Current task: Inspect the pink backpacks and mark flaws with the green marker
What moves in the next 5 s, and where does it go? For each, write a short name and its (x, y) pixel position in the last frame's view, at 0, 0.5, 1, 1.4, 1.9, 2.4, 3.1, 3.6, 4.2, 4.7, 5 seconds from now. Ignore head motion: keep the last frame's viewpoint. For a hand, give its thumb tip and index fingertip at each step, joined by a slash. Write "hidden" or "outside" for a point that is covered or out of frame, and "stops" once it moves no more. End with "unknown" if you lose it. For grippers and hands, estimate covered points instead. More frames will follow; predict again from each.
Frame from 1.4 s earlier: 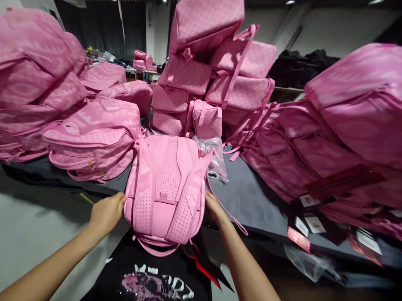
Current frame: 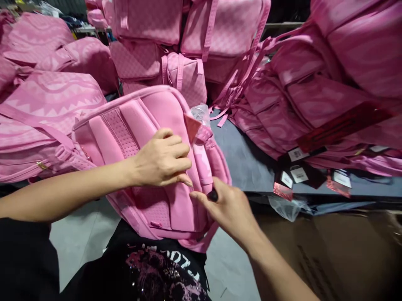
pink shark-print backpack: (151, 167) (145, 171) (157, 175) (157, 167) (159, 167) (152, 168) (159, 165) (162, 159) (161, 155) stops
green marker: (213, 196) (202, 189) (215, 184) (225, 160) (218, 152) (213, 155) (207, 160) (224, 167) (218, 164) (216, 162) (218, 159)
left hand: (197, 185)/(180, 166) (185, 173)/(178, 165) (182, 163)/(179, 155) (180, 155)/(180, 157) (181, 147)/(178, 136) (162, 118)/(157, 116) (193, 154)/(197, 137) (195, 158)/(190, 160) (194, 159)/(189, 165) stops
right hand: (189, 190)/(206, 196) (188, 188)/(201, 187) (199, 176)/(203, 176) (194, 156)/(188, 158) (191, 150)/(188, 153) (172, 115)/(172, 119) (207, 153)/(204, 153) (214, 159)/(214, 162) (205, 158)/(204, 161) stops

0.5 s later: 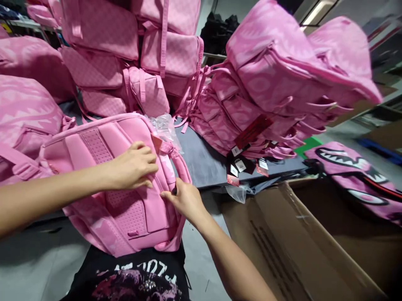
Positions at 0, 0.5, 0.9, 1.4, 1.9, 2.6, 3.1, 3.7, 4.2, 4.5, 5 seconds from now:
pink shark-print backpack: (116, 184) (130, 186) (129, 178) (132, 177) (123, 179) (131, 175) (134, 169) (133, 165) (133, 164) (135, 163) (143, 174)
green marker: (174, 191) (184, 185) (189, 162) (183, 157) (179, 160) (175, 164) (190, 168) (184, 166) (183, 165) (184, 163) (187, 164)
left hand: (156, 180)/(149, 173) (153, 170)/(149, 163) (151, 163)/(151, 165) (151, 155)/(147, 145) (130, 130)/(124, 127) (163, 160)/(164, 145) (165, 164)/(161, 166) (164, 165)/(160, 171) stops
right hand: (162, 193)/(173, 190) (170, 181)/(174, 179) (163, 163)/(159, 165) (160, 158)/(158, 160) (139, 126)/(140, 130) (174, 159)/(172, 159) (181, 163)/(181, 166) (173, 163)/(173, 166) stops

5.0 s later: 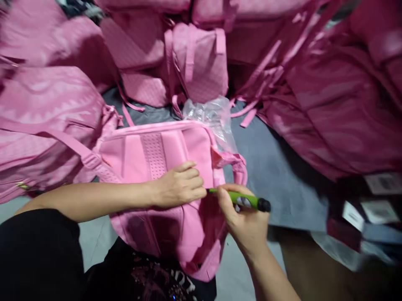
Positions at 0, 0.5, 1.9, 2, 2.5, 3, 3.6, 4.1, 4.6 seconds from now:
pink shark-print backpack: (165, 194) (156, 225) (155, 233) (158, 230) (164, 216) (160, 214) (161, 215) (162, 224) (171, 230)
green marker: (242, 200) (226, 237) (180, 214) (182, 206) (186, 193) (179, 191) (178, 189) (155, 197) (158, 199)
left hand: (202, 188)/(194, 192) (187, 193)/(184, 185) (162, 171)/(178, 145) (163, 168)/(179, 144) (169, 162)/(182, 143) (169, 163)/(183, 143) (169, 163)/(182, 143) (138, 177)/(164, 143) (132, 172)/(161, 145)
right hand: (216, 186)/(215, 191) (207, 218)/(218, 201) (171, 215)/(167, 202) (172, 209)/(167, 196) (179, 193)/(172, 187) (173, 189)/(167, 185) (172, 189)/(165, 186) (153, 200)/(145, 187) (154, 199)/(145, 186)

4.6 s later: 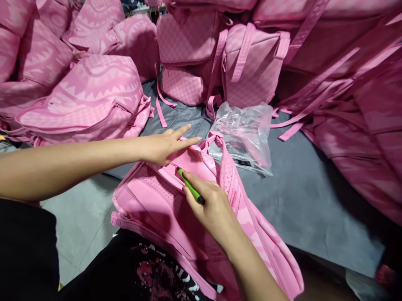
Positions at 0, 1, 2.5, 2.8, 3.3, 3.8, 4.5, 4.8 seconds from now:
pink shark-print backpack: (195, 219) (190, 206) (187, 205) (184, 203) (181, 198) (184, 194) (184, 209) (164, 210)
green marker: (190, 186) (179, 172) (177, 169) (184, 172) (230, 165) (259, 161) (272, 173) (271, 177)
clear plastic bag of tags: (244, 136) (244, 136) (244, 136) (244, 136) (244, 136) (244, 136) (250, 137) (243, 145)
small black tag: hidden hidden hidden hidden hidden hidden (245, 161) (175, 168)
left hand: (165, 158)/(199, 139) (166, 155)/(195, 137) (169, 153)/(195, 137) (167, 151)/(193, 137) (168, 149)/(193, 138) (169, 148)/(193, 138) (172, 155)/(187, 129) (162, 160)/(164, 135)
right hand: (187, 186)/(179, 172) (174, 171)/(170, 161) (174, 169)/(169, 160) (182, 171)/(176, 164) (243, 166)/(242, 152) (225, 155)/(230, 152) (258, 162)/(251, 165) (192, 168)/(185, 170)

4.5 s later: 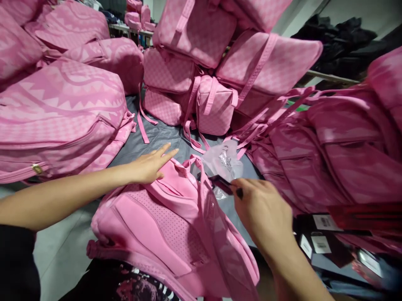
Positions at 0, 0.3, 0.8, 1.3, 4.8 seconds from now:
pink shark-print backpack: (173, 230) (155, 235) (152, 231) (153, 225) (247, 185)
pink shark-print backpack: (63, 113) (63, 113) (63, 113) (63, 113) (70, 106)
green marker: (239, 193) (238, 197) (237, 203) (235, 208) hidden
clear plastic bag of tags: (221, 163) (167, 128) stops
small black tag: (221, 183) (165, 189) hidden hidden hidden
left hand: (159, 174)/(173, 152) (155, 183)/(154, 156) (150, 197)/(151, 154) (149, 193)/(150, 154) (39, 99)/(31, 103)
right hand: (230, 185)/(225, 186) (181, 189)/(174, 191) (160, 185)/(160, 186) (201, 199)/(194, 203) unknown

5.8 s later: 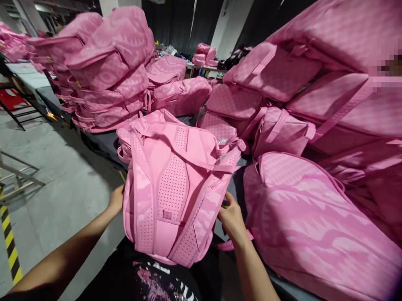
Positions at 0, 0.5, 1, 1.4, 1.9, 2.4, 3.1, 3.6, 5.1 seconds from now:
pink shark-print backpack: (176, 188) (196, 193) (195, 188) (192, 186) (191, 184) (193, 180) (192, 180) (191, 181) (203, 237)
green marker: (224, 207) (272, 247) (250, 209) (239, 216) (255, 224) (248, 213) (247, 209) (242, 206) (224, 227)
left hand: (128, 176)/(128, 176) (178, 243)/(188, 233) (202, 214)/(208, 212) (234, 205)/(226, 192) (218, 206)/(221, 191) (226, 206)/(218, 195) (223, 198)/(217, 194) (223, 198)/(217, 194) (210, 190)/(234, 169)
right hand: (208, 198)/(213, 192) (253, 228)/(261, 221) (234, 204)/(247, 197) (226, 215)/(244, 210) (244, 216)/(250, 214) (235, 204)/(236, 203) (234, 199)/(234, 199) (232, 198)/(232, 198) (210, 221)/(209, 215)

